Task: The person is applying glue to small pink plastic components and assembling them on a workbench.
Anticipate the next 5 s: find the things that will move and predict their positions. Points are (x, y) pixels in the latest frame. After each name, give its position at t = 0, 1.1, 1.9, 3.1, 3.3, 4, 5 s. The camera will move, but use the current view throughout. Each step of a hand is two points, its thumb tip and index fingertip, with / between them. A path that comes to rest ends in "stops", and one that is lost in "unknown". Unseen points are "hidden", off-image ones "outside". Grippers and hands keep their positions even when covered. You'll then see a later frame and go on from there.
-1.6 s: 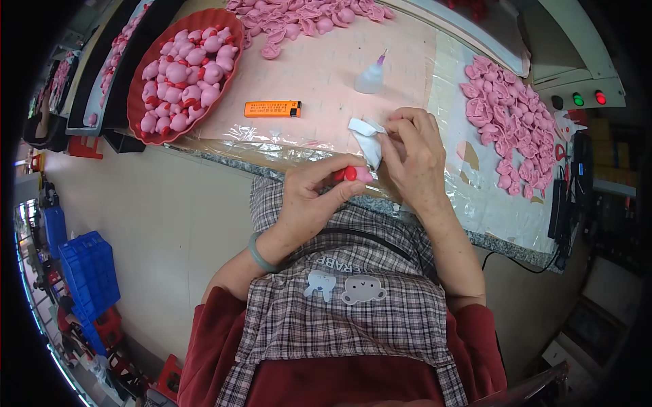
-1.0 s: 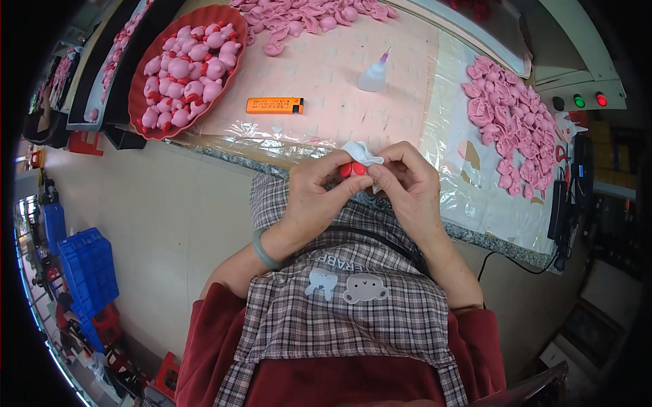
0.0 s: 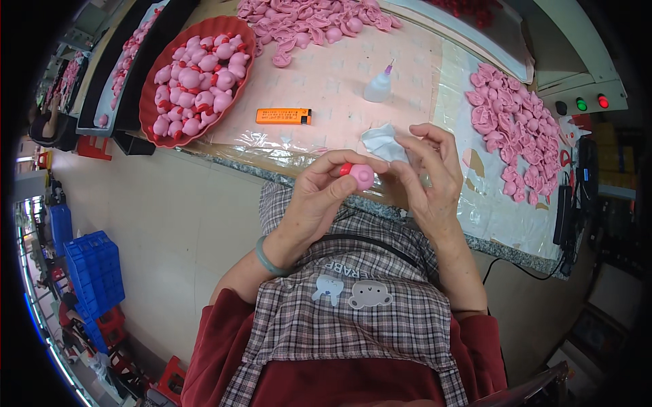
pink toy figure with red feet: (360, 176) (370, 179) (366, 179) (363, 178) (363, 176) (371, 172) (334, 129)
left hand: (358, 180)/(367, 158) (353, 173)/(361, 164) (367, 185)/(373, 171) unknown
right hand: (395, 162)/(403, 138) (371, 190)/(374, 156) (379, 183)/(385, 176) (378, 181)/(385, 177) (379, 181)/(385, 176) (362, 181)/(370, 145) (417, 125)/(416, 94)

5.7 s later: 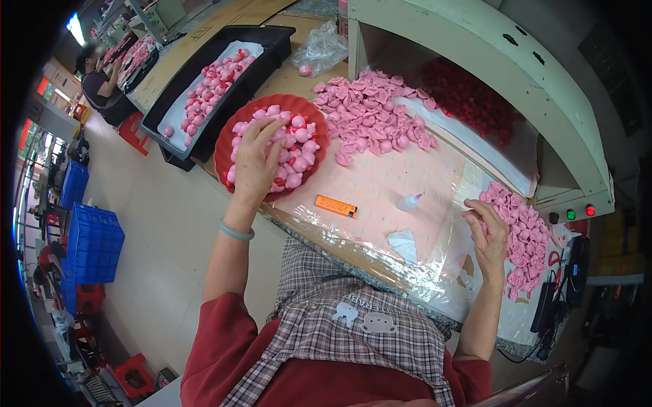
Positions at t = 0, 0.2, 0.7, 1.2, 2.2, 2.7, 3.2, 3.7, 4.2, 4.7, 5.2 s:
pink plastic half shell: hidden hidden hidden hidden (394, 238) (406, 249) (401, 250) (398, 257) stops
red plastic feet piece: hidden hidden hidden hidden (451, 228) (428, 248) (409, 251) (408, 257) (410, 259) (406, 257) (406, 255)
left hand: (284, 141)/(285, 123) (301, 132)/(303, 115) (416, 143)/(425, 137) (423, 147)/(429, 145) (395, 236)/(398, 231) (399, 258)/(409, 235) (400, 261)/(410, 242) (398, 264)/(404, 251) (397, 264)/(401, 256) (395, 260)/(397, 253) (395, 256)/(394, 253)
right hand: (471, 213)/(471, 203) (472, 213)/(472, 202) (484, 173)/(484, 164) (485, 140)/(490, 131) (456, 227)/(449, 219) (424, 256)/(424, 244) (409, 259)/(412, 250) (406, 266)/(410, 256) (409, 267)/(410, 256) (410, 264)/(409, 257) (401, 264)/(405, 256)

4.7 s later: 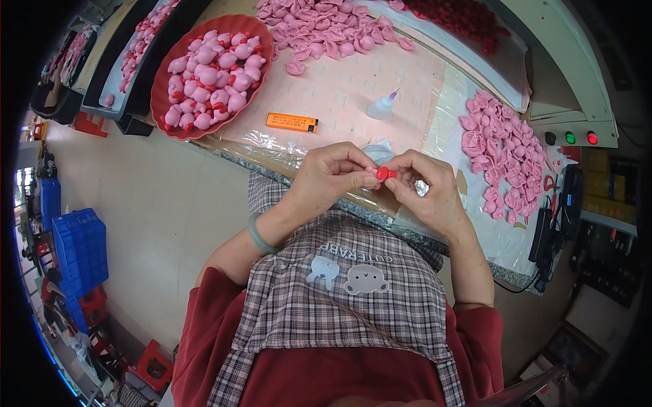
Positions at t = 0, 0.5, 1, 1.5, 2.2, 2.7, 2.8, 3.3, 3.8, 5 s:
pink plastic half shell: (372, 172) (377, 173) (368, 170) (378, 162) (383, 173) (381, 165) (381, 162) (372, 166) (377, 160) (373, 165)
red plastic feet piece: (386, 174) (386, 171) (379, 174) (380, 176) (381, 186) (378, 176) (377, 175) (377, 167) (385, 163) (382, 162)
left hand: (373, 178)/(374, 169) (372, 173)/(371, 170) (366, 175)/(366, 167) (369, 181)/(373, 160) (376, 190)/(382, 146) (376, 184)/(380, 138) (374, 185)/(380, 143) (363, 161)/(370, 152) (368, 158)/(369, 160) (364, 166)/(370, 158)
right hand: (393, 183)/(390, 174) (382, 183)/(385, 173) (373, 181)/(383, 171) (381, 181)/(387, 166) (380, 193)/(395, 168) (380, 183)/(391, 157) (380, 182)/(391, 156) (371, 176)/(384, 148) (375, 174)/(380, 163) (371, 176)/(374, 146)

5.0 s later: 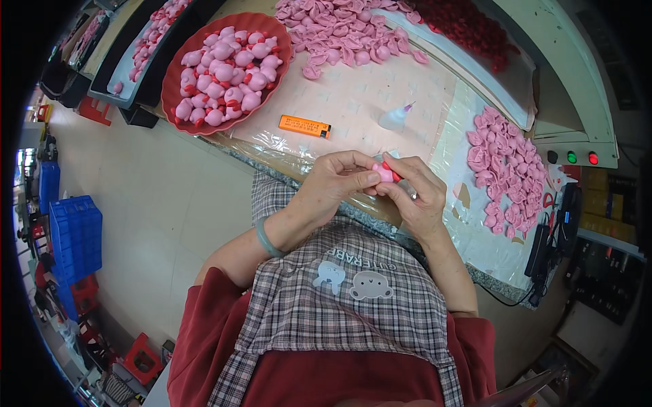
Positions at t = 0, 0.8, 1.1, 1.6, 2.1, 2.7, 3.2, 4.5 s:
pink plastic half shell: (383, 174) (379, 157) (377, 157) (373, 161) (367, 159) (386, 166) (393, 172) hidden
red plastic feet piece: (391, 172) (378, 164) (376, 170) (371, 174) (371, 173) (388, 179) (391, 186) hidden
glue bottle with purple nozzle: (393, 119) (393, 119) (393, 119) (395, 118) (436, 157) (446, 167) (461, 175) (451, 194)
left hand: (374, 175)/(380, 167) (368, 155)/(384, 150) (361, 158)/(378, 145) (357, 168)/(375, 145) (367, 164)/(379, 144) (377, 178)/(390, 149) (383, 187)/(397, 154) unknown
right hand: (379, 185)/(385, 156) (387, 169)/(390, 150) (393, 176)/(392, 159) (395, 129)/(407, 106) (438, 156)/(430, 135) (444, 172)/(441, 149) (464, 176)/(470, 140) (444, 195)/(468, 155)

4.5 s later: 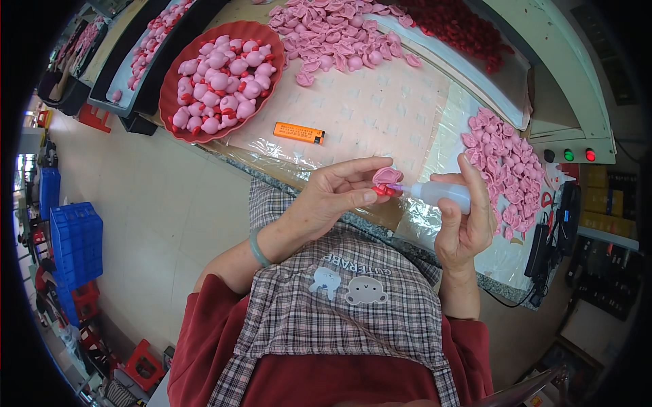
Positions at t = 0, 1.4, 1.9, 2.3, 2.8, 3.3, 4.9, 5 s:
right hand: (436, 197)/(460, 156) (434, 201)/(457, 158) (441, 199)/(459, 159) (443, 196)/(458, 157) (450, 194)/(465, 158) (446, 199)/(466, 165) (443, 202)/(467, 172) (442, 201)/(465, 171)

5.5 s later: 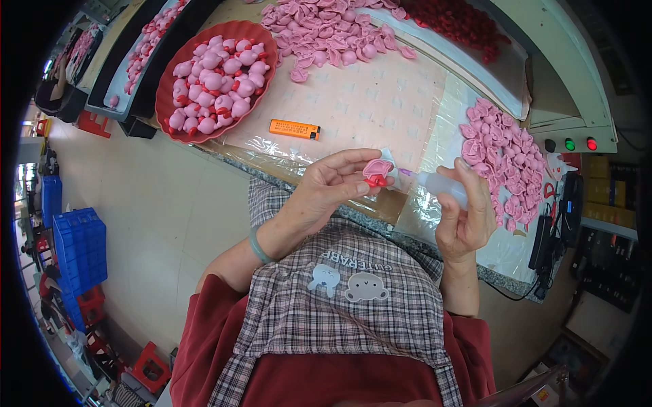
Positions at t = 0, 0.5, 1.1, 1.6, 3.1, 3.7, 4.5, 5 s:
pink plastic half shell: (377, 168) (377, 168) (377, 169) (378, 173) (379, 173) (379, 173) (377, 179) (380, 184)
red plastic feet piece: (376, 180) (375, 181) (374, 181) (374, 185) (375, 185) (376, 185) (371, 189) (374, 194)
glue bottle with purple nozzle: (443, 188) (437, 191) (434, 190) (438, 186) (432, 190) (450, 144) (386, 113) (386, 113)
right hand: (436, 191)/(461, 159) (432, 192)/(453, 159) (424, 190)/(446, 159) (429, 181)/(451, 152) (427, 189)/(442, 157) (440, 148)/(454, 122) (470, 168)/(480, 159) (467, 178)/(470, 175)

